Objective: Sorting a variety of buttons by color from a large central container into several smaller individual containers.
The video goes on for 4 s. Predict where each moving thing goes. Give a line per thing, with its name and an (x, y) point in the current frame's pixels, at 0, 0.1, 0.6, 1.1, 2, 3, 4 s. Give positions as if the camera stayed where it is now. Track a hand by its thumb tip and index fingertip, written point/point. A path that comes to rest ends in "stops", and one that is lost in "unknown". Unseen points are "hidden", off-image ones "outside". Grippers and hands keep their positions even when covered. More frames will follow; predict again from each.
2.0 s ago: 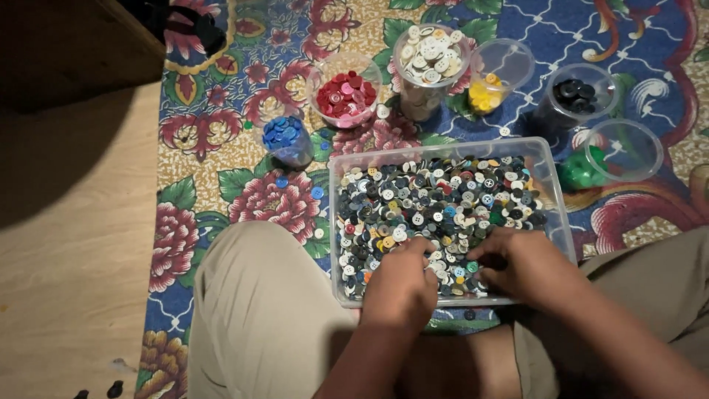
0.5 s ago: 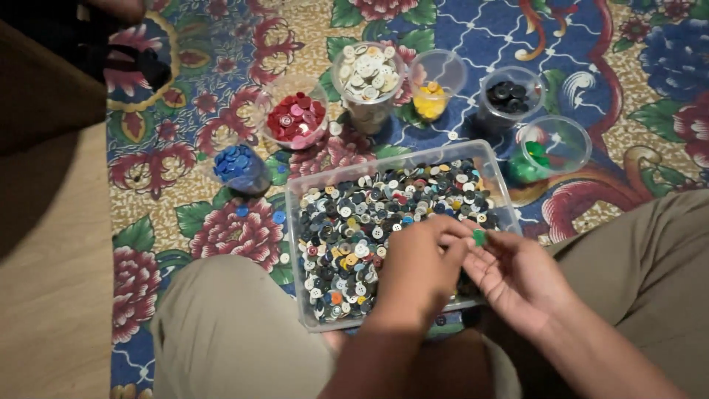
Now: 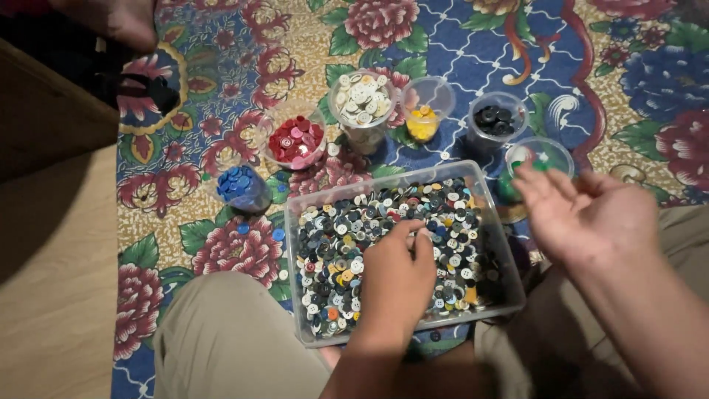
left hand: (420, 238)/(422, 227) (423, 243)/(425, 230) (370, 250)/(365, 224) (400, 310)/(410, 272) (420, 308)/(420, 319) (381, 293)/(382, 266) (377, 307)/(377, 282)
right hand: (591, 176)/(556, 174) (585, 173)/(550, 168) (430, 262)/(427, 216) (476, 290)/(457, 257) (477, 315)/(444, 323) (469, 280)/(436, 270) (466, 249)/(447, 251)

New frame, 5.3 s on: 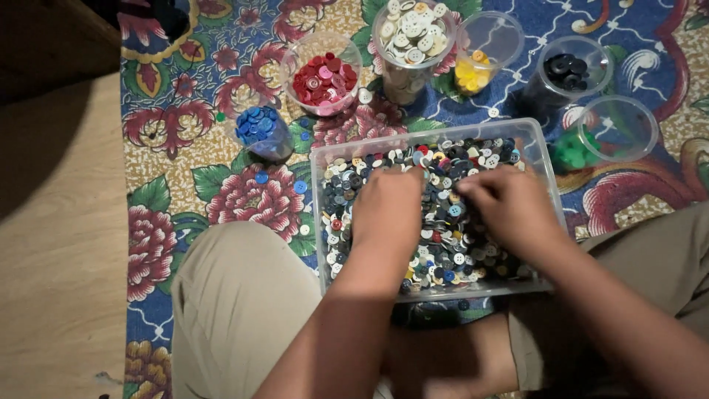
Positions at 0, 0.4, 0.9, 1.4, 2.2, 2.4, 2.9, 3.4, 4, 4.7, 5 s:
amber yellow button: hidden hidden (435, 209) (502, 190) hidden hidden hidden hidden hidden hidden hidden
left hand: (408, 195)/(414, 187) (416, 200)/(421, 203) (426, 217)/(423, 206) (416, 231)/(416, 214) (399, 255)/(407, 263) (399, 285)/(397, 290) (384, 221)/(382, 212) (393, 274)/(357, 238) (428, 188)/(431, 192) (390, 236)/(392, 221) (422, 291)/(428, 271)
right hand: (464, 190)/(462, 188) (463, 201)/(465, 184) (495, 200)/(475, 200) (518, 177)/(496, 170) (520, 197)/(493, 217) (496, 274)/(466, 283) (492, 232)/(467, 233) (437, 271)/(432, 271) (506, 180)/(485, 182) (503, 217)/(492, 230) (471, 254)/(441, 227)

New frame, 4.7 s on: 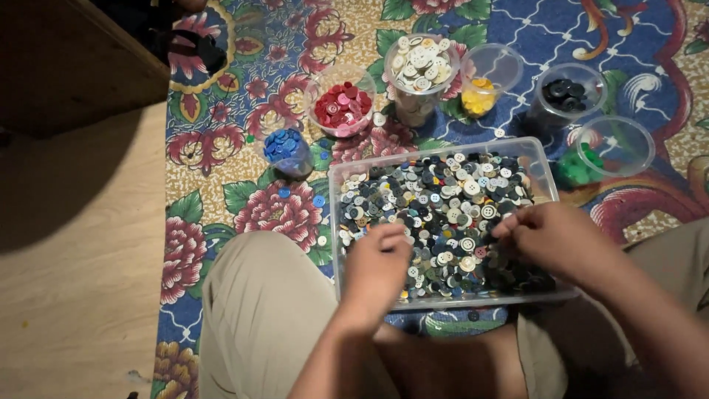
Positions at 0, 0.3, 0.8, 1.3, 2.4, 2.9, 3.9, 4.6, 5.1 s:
left hand: (401, 246)/(404, 232) (431, 300)/(438, 281) (415, 251)/(444, 204) (384, 279)/(392, 245) (404, 288)/(409, 260) (392, 235)/(400, 226) (406, 234)/(407, 232) (412, 230)/(408, 220) (417, 246)/(424, 248)
right hand: (512, 229)/(502, 243) (481, 266)/(451, 239) (527, 204)/(513, 171) (493, 285)/(442, 263) (418, 217)/(415, 200) (438, 213)/(437, 202) (477, 230)/(472, 219) (460, 272)/(442, 272) (523, 205)/(511, 194)

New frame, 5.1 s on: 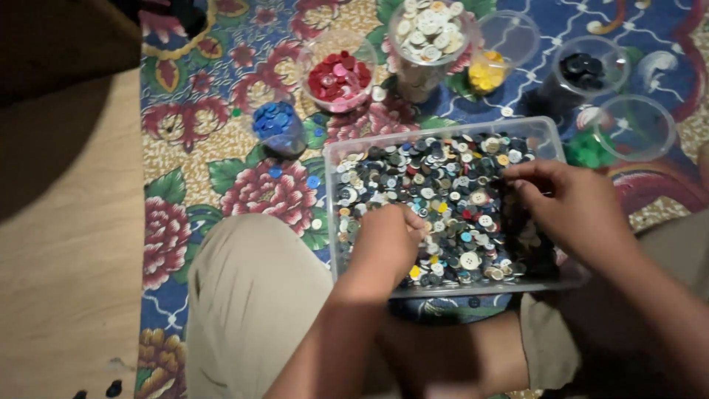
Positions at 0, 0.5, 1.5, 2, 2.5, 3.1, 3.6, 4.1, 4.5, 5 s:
bright yellow button: (441, 206) (441, 206) (441, 206) (441, 206) hidden hidden hidden (522, 54) hidden hidden
left hand: (414, 233)/(421, 235) (361, 229)/(378, 207) (406, 224)/(403, 215) (403, 219)/(403, 217) (407, 226)/(410, 225) (585, 145)/(580, 142) (584, 131)/(572, 110) (463, 188)/(457, 170) (444, 220)/(438, 200) (410, 268)/(408, 257)
right hand: (526, 190)/(514, 179) (495, 206)/(470, 197) (494, 217)/(483, 201) (458, 220)/(452, 206) (453, 220)/(456, 210) (516, 210)/(511, 218) (515, 208)/(495, 203) (556, 71)/(533, 54) (535, 149)/(510, 129) (530, 281)/(479, 241)

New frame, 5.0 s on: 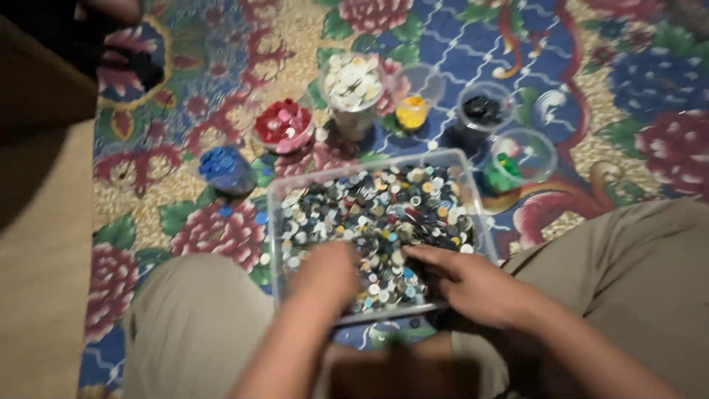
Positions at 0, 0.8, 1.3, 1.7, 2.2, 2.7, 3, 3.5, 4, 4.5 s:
left hand: (347, 283)/(347, 273) (292, 241)/(299, 237) (392, 273)/(384, 254) (362, 211)/(327, 180) (367, 249)/(364, 254) (294, 237)/(298, 203) (363, 254)/(353, 196) (321, 297)/(355, 263) (343, 327)/(368, 317) (289, 251)/(304, 234)
right hand: (447, 287)/(406, 255) (457, 290)/(410, 277) (456, 285)/(413, 265) (454, 284)/(414, 262) (463, 266)/(419, 243) (397, 243)/(375, 214) (382, 270)/(358, 265) (451, 253)/(425, 248) (432, 311)/(405, 315) (424, 270)/(388, 256)

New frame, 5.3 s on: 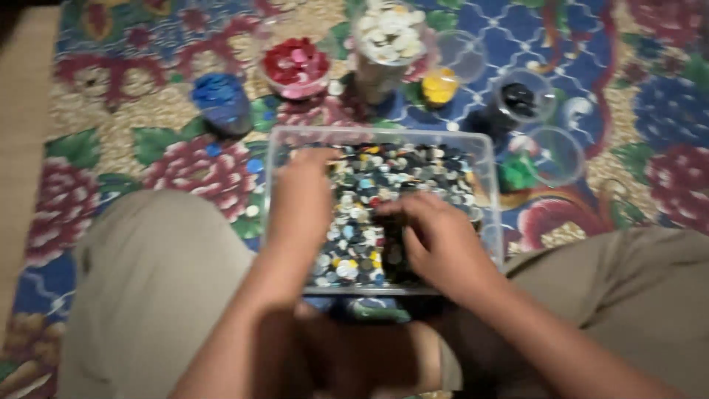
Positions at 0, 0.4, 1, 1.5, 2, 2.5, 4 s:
left hand: (318, 181)/(338, 156) (300, 245)/(341, 225) (312, 195)/(320, 169) (324, 197)/(328, 190) (323, 201)/(324, 193) (322, 205)/(315, 198) (377, 245)/(378, 230)
right hand: (412, 235)/(382, 216) (440, 249)/(404, 241) (451, 262)/(420, 249) (429, 259)/(400, 241) (356, 208)/(351, 199) (394, 212)/(387, 203) (497, 193)/(472, 182)

